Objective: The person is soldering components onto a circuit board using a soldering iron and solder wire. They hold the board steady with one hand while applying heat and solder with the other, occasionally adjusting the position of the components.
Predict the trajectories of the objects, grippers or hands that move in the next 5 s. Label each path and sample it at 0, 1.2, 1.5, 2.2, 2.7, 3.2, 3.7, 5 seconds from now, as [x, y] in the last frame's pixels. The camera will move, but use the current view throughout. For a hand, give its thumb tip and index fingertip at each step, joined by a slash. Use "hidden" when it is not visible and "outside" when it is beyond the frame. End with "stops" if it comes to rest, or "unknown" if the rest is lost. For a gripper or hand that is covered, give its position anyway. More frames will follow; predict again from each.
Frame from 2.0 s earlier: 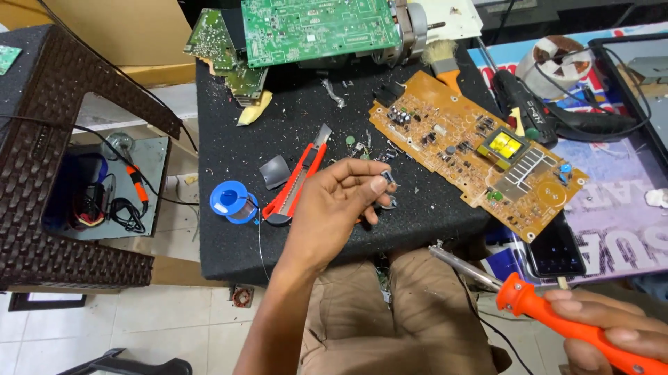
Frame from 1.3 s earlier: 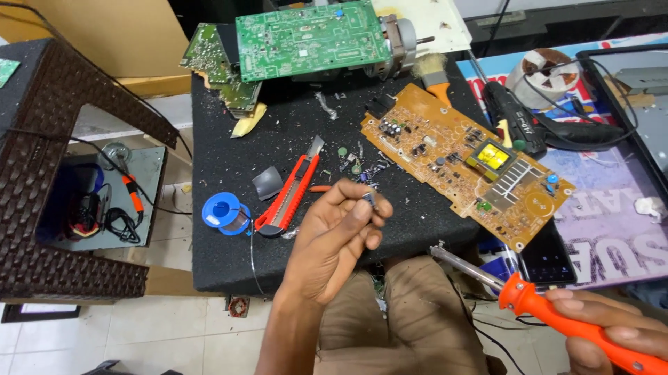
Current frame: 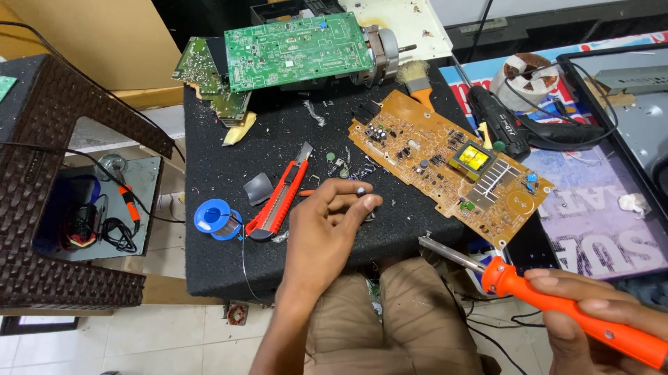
orange soldering iron: [524, 289] [506, 289] [490, 301] [511, 272] [513, 202] [485, 184] [493, 183] [481, 181]
short piece of solder wire: hidden hidden hidden hidden [328, 188] [340, 184] hidden [384, 177]
left hand: [375, 202]/[372, 192] [348, 275]/[357, 279] [341, 285]/[342, 289] [323, 303]/[326, 306] [319, 202]/[329, 208] [344, 196]/[335, 187] [365, 163]/[361, 166] [367, 178]/[363, 184]
right hand: [561, 294]/[555, 288] [545, 308]/[568, 308] [514, 310]/[525, 300] [541, 295]/[580, 292] [542, 212]/[586, 211] [508, 191]/[545, 188] [516, 190]/[549, 186] [504, 185]/[539, 169]

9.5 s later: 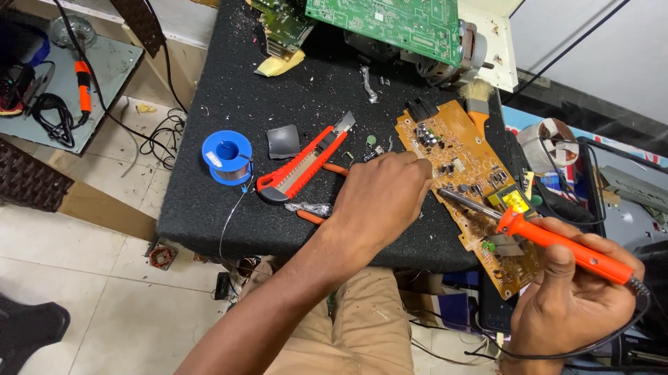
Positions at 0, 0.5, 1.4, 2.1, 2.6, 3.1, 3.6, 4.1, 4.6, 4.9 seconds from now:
left hand: [426, 180]/[415, 185] [427, 180]/[416, 186] [426, 178]/[422, 179] [404, 175]/[416, 180] [411, 177]/[425, 177] [430, 177]/[423, 181] [408, 181]/[435, 176] [399, 183]/[437, 173] stops

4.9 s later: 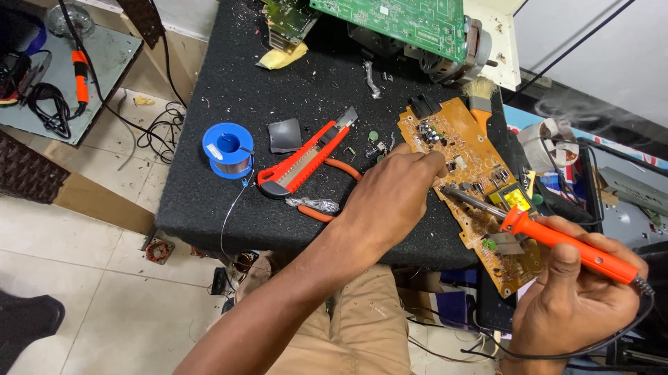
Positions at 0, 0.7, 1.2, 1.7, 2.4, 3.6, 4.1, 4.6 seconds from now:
left hand: [401, 179]/[437, 171] [414, 179]/[427, 174] [394, 183]/[434, 157] [392, 182]/[422, 175] [400, 181]/[426, 172] [407, 179]/[419, 174] stops

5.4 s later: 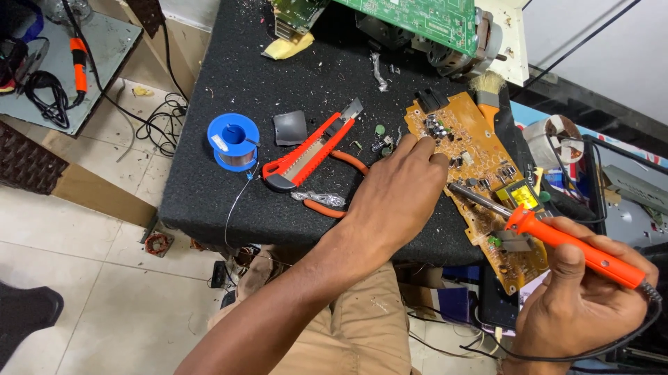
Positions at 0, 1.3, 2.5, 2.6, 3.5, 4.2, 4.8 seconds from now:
left hand: [419, 176]/[428, 173] [421, 176]/[432, 177] [400, 173]/[441, 163] [403, 173]/[441, 163] [405, 175]/[444, 168] [411, 173]/[441, 171] [414, 172]/[436, 174]

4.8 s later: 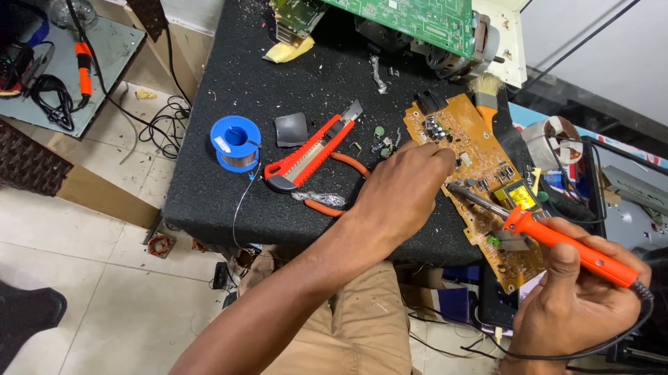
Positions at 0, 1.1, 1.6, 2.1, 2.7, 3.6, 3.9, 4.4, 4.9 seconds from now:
orange soldering iron: [536, 230] [536, 230] [537, 231] [543, 232] [563, 247] [567, 255] [559, 248] [551, 240] [556, 233]
short piece of solder wire: hidden hidden hidden hidden hidden [422, 198] [428, 186] [423, 177] [422, 182]
left hand: [413, 172]/[435, 175] [416, 172]/[448, 168] [419, 172]/[448, 166] [402, 180]/[447, 175] [428, 168]/[456, 164] [392, 211]/[382, 213] [393, 195]/[387, 205] [409, 192]/[407, 184] [400, 188]/[400, 185]
right hand: [565, 240]/[593, 242] [566, 239]/[596, 243] [566, 241]/[595, 244] [574, 244]/[600, 247] [602, 268]/[629, 268] [602, 271]/[630, 276] [595, 262]/[620, 265] [582, 253]/[605, 253] [586, 246]/[618, 246]

